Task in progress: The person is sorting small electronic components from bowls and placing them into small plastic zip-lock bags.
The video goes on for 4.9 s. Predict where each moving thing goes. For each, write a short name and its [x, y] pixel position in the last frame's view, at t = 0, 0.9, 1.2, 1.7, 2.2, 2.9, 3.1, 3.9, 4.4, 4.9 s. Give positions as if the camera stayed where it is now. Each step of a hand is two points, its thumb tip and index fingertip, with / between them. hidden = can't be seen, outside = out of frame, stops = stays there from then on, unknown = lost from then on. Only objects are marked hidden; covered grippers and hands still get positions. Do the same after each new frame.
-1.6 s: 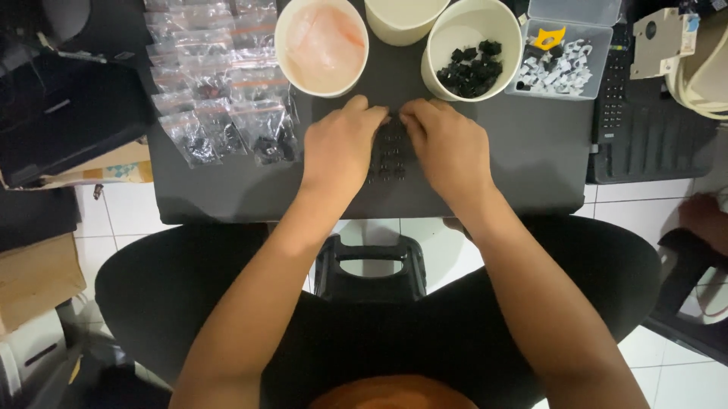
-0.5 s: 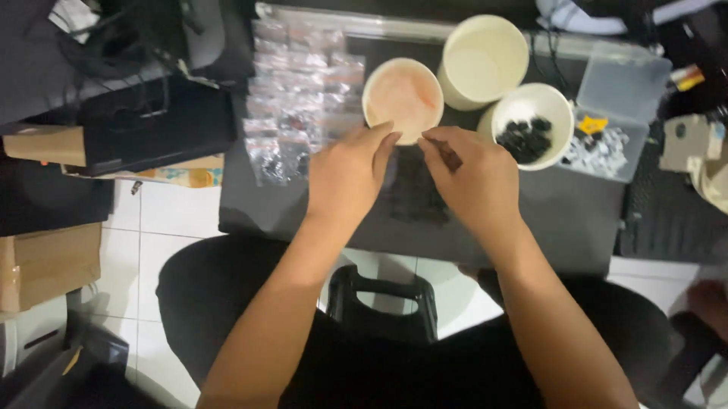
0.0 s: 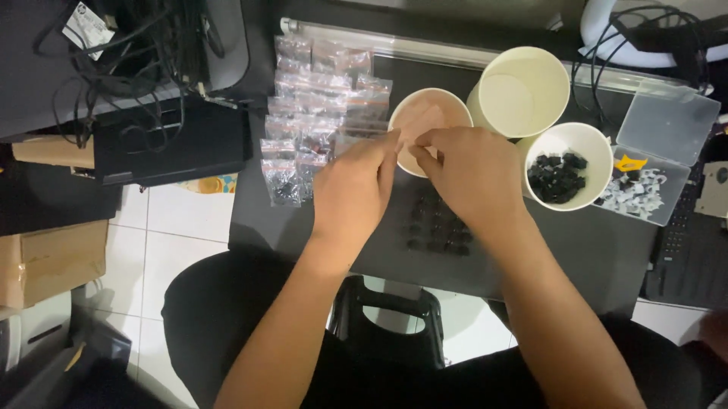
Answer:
small clear zip-lock bag: [419, 134] [454, 178] [441, 150] [439, 150] [464, 181] [439, 238] [450, 216] [447, 211] [465, 227] [453, 224]
left hand: [394, 150]/[398, 139] [441, 196]/[435, 153] [420, 157]/[421, 140] [421, 153]/[427, 140] [436, 199]/[453, 168] [439, 239]/[437, 178] [436, 214]/[422, 176] [455, 224]/[440, 209] [471, 241]/[479, 215] [458, 230]/[452, 200]
right hand: [421, 149]/[424, 144] [471, 177]/[480, 172] [473, 150]/[478, 148] [457, 155]/[460, 136] [468, 197]/[479, 146] [463, 238]/[458, 228] [474, 222]/[473, 210] [458, 223]/[460, 204] [464, 215]/[472, 196] [476, 209]/[469, 202]

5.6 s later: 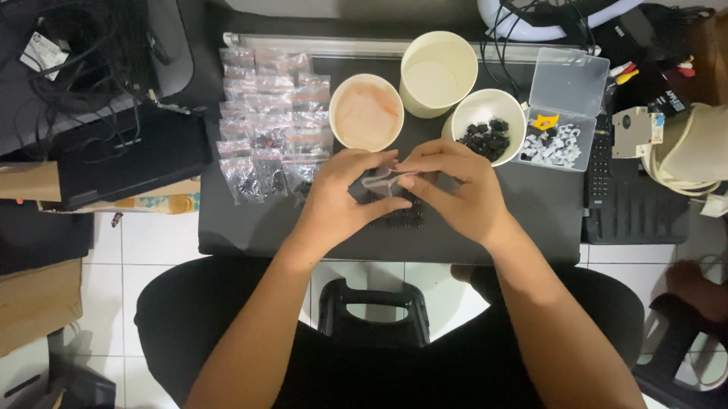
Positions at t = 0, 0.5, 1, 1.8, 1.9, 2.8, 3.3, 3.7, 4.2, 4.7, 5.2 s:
small clear zip-lock bag: [383, 183] [385, 181] [380, 178] [376, 188] [372, 190] [370, 186] [366, 183] [374, 186] stops
small black component: hidden hidden hidden [417, 177] [416, 175] [396, 175] hidden hidden hidden hidden hidden
small black component: hidden hidden hidden hidden hidden hidden hidden [411, 176] [418, 156] [394, 175] hidden
left hand: [410, 205]/[399, 153] [405, 195]/[396, 159] [396, 198]/[382, 156] [395, 206]/[385, 168] [394, 206]/[386, 169] [391, 200]/[382, 166] [386, 196]/[378, 162] [390, 201]/[381, 165] [391, 202]/[382, 164] [390, 202]/[383, 168] [391, 202]/[386, 171]
right hand: [404, 179]/[399, 168] [404, 186]/[398, 163] [421, 176]/[425, 165] [421, 184]/[429, 177] [425, 183]/[429, 174] [408, 183]/[398, 169] [416, 171]/[414, 161] [413, 183]/[411, 171] [422, 164]/[415, 148] [407, 184]/[398, 165] [428, 184]/[426, 172]

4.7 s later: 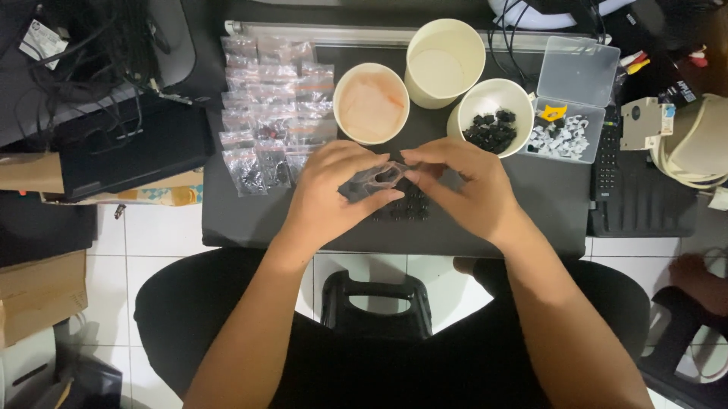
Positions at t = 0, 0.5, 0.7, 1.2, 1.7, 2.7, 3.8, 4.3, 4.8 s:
small clear zip-lock bag: [375, 180] [379, 179] [382, 179] [399, 192] [394, 187] [389, 186] stops
small black component: hidden hidden hidden [427, 180] [437, 155] hidden hidden hidden hidden
left hand: [396, 194]/[388, 159] [396, 193]/[392, 162] [400, 194]/[396, 160] [413, 210]/[413, 176] [412, 206]/[410, 169] [406, 204]/[400, 169] [407, 205]/[407, 171] [406, 208]/[403, 169] [406, 212]/[404, 176]
right hand: [413, 175]/[404, 156] [433, 175]/[431, 164] [430, 184]/[428, 174] [427, 192]/[432, 180] [445, 162]/[431, 147] [433, 173]/[428, 163] [425, 184]/[430, 177] [432, 185]/[429, 170] [426, 186]/[419, 175]

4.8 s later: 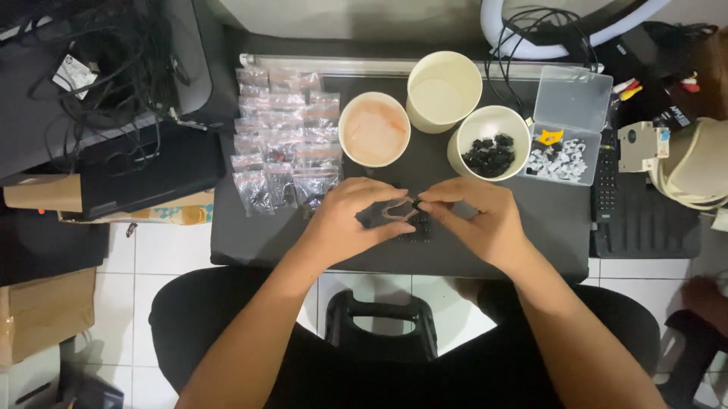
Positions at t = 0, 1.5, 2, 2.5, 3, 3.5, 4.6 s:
small black component: hidden hidden [426, 207] [413, 199] hidden hidden hidden
right hand: [427, 206]/[420, 195] [429, 217]/[425, 211] [429, 215]/[428, 207] [420, 207]/[418, 194] [430, 192]/[424, 184] [420, 217]/[419, 213] [410, 219]/[415, 216]

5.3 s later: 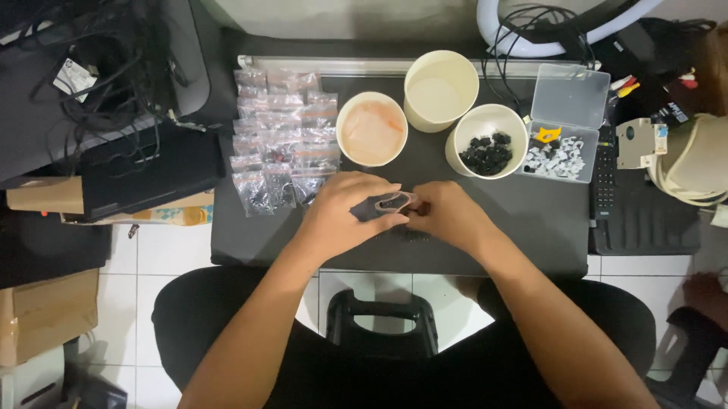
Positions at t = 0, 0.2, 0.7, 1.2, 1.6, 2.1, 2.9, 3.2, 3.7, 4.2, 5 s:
right hand: [406, 214]/[418, 216] [424, 202]/[436, 203] [421, 204]/[416, 189] [436, 199]/[434, 190] [428, 225]/[424, 218] [428, 219]/[427, 216] [423, 194]/[420, 185] [419, 198]/[413, 189] [429, 196]/[420, 187] [425, 194]/[419, 186] [417, 224]/[417, 221]

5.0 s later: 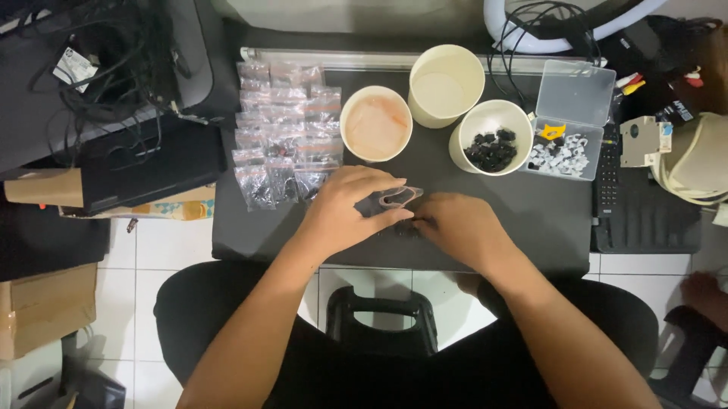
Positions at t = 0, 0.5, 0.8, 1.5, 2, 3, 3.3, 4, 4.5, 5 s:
small black component: [414, 219] [425, 192] [421, 184] hidden hidden hidden hidden hidden hidden hidden
small black component: hidden [412, 233] [412, 233] [412, 233] [412, 233] [412, 233] [412, 233] [415, 219] [416, 192] hidden
right hand: [420, 222]/[419, 219] [431, 196]/[430, 186] [427, 192]/[424, 176] [436, 189]/[430, 181] [423, 238]/[434, 227] [426, 193]/[422, 185] [441, 182]/[434, 174] [423, 229]/[420, 219] [422, 197]/[420, 188] [423, 197]/[418, 182]

